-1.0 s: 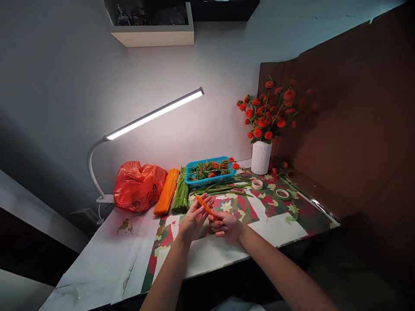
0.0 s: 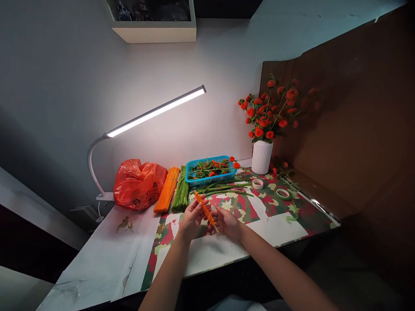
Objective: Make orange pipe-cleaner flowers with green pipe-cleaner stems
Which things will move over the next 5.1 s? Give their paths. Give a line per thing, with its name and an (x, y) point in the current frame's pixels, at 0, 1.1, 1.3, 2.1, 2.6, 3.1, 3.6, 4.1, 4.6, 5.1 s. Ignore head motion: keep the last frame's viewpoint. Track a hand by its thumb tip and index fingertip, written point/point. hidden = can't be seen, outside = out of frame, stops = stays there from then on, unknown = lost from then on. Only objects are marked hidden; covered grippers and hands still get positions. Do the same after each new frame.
coiled orange pipe cleaner: (206, 212) (207, 204) (206, 204) (196, 207) (192, 209) (190, 209) (190, 210) (197, 205) (199, 207) (205, 208)
thin winding stick: hidden hidden hidden hidden hidden hidden hidden (220, 205) (207, 202) (195, 198)
left hand: (203, 203)/(204, 196) (213, 207)/(213, 209) (213, 207)/(213, 209) (183, 199)/(197, 202) (172, 200)/(187, 207) (174, 198)/(186, 210) (173, 201)/(183, 210) (180, 198)/(193, 204) (182, 198)/(185, 198) (198, 201)/(202, 200)
right hand: (212, 205)/(205, 220) (211, 208)/(212, 218) (213, 209)/(213, 216) (206, 217)/(212, 225) (208, 218)/(213, 226) (208, 216)/(213, 223) (208, 215)/(213, 223) (216, 204)/(217, 211) (211, 211)/(211, 215) (209, 212)/(210, 215)

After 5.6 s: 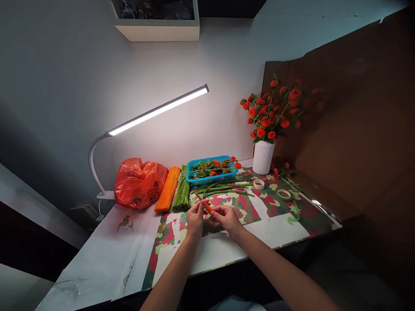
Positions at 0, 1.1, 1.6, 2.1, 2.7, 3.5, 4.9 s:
coiled orange pipe cleaner: (208, 208) (200, 208) (189, 208) (187, 211) (190, 211) (186, 212) (191, 210)
thin winding stick: hidden (222, 206) (220, 206) hidden hidden (205, 200) (205, 200)
long green stem: hidden hidden hidden hidden hidden (225, 190) (253, 224)
left hand: (205, 201)/(208, 201) (218, 210)/(217, 209) (209, 205)/(207, 207) (209, 205)/(206, 205) (210, 205)/(209, 206) (205, 201)/(205, 205) (208, 203)/(208, 201)
right hand: (210, 211)/(211, 213) (217, 204)/(220, 206) (226, 200)/(229, 201) unknown

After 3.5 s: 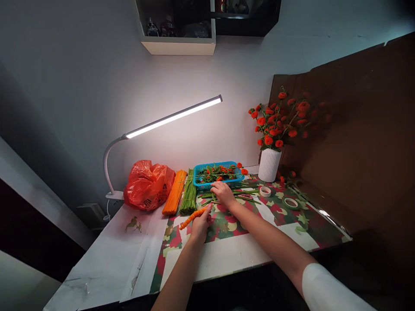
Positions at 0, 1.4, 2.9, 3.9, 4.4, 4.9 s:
coiled orange pipe cleaner: (194, 216) (199, 214) (199, 214) (204, 215) (200, 212) (204, 212)
long green stem: (232, 195) (261, 231) hidden hidden hidden hidden
left hand: (213, 206)/(212, 209) (216, 208)/(216, 206) (217, 208)/(217, 206) (221, 212)/(220, 215) (215, 205)/(216, 206) (217, 207)/(219, 207)
right hand: (215, 192)/(211, 192) (227, 208)/(229, 214) (228, 208)/(229, 213) (225, 211)/(227, 217) (228, 207)/(230, 214) (230, 208)/(231, 214)

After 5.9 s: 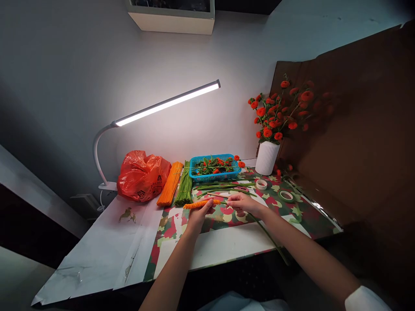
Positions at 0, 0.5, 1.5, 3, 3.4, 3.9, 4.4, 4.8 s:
left hand: (213, 200)/(213, 198) (214, 201)/(215, 200) (216, 201)/(218, 205) (215, 200)/(216, 202) (218, 203)/(219, 206) (217, 201)/(217, 203) stops

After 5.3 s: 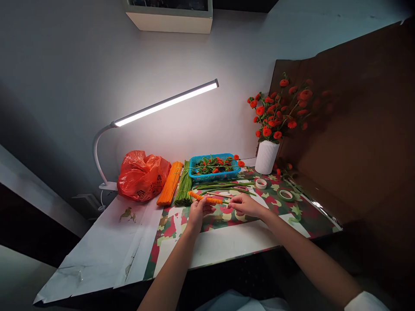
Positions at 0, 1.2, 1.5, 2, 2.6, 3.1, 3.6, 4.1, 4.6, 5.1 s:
coiled orange pipe cleaner: (206, 199) (207, 197) (208, 198) (208, 198) (209, 199) (199, 204) (196, 208) stops
long green stem: hidden hidden (262, 228) (261, 232) (263, 232) (252, 245) (237, 263) (233, 267) (229, 269) (229, 270)
left hand: (209, 196)/(212, 199) (208, 195)/(211, 199) (210, 197)/(212, 199) (213, 198)/(213, 199) (207, 196)/(208, 195) (192, 192)/(197, 199) (188, 194)/(192, 203) (186, 193)/(190, 202) (186, 192)/(191, 202) (187, 192)/(192, 199)
right hand: (227, 205)/(231, 211) (226, 205)/(228, 212) (226, 205)/(227, 212) (222, 205)/(226, 212) (223, 203)/(227, 211) (213, 213)/(213, 221) (205, 221)/(205, 230) (206, 221)/(204, 230) (205, 224)/(203, 233) (203, 225)/(202, 235)

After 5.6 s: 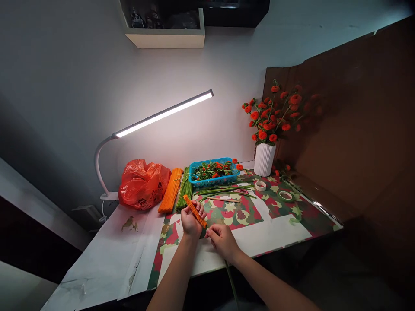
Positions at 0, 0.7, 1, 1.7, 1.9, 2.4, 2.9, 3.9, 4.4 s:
long green stem: (231, 277) (227, 276) (229, 276) (228, 277) (229, 278) (226, 278) (221, 278) stops

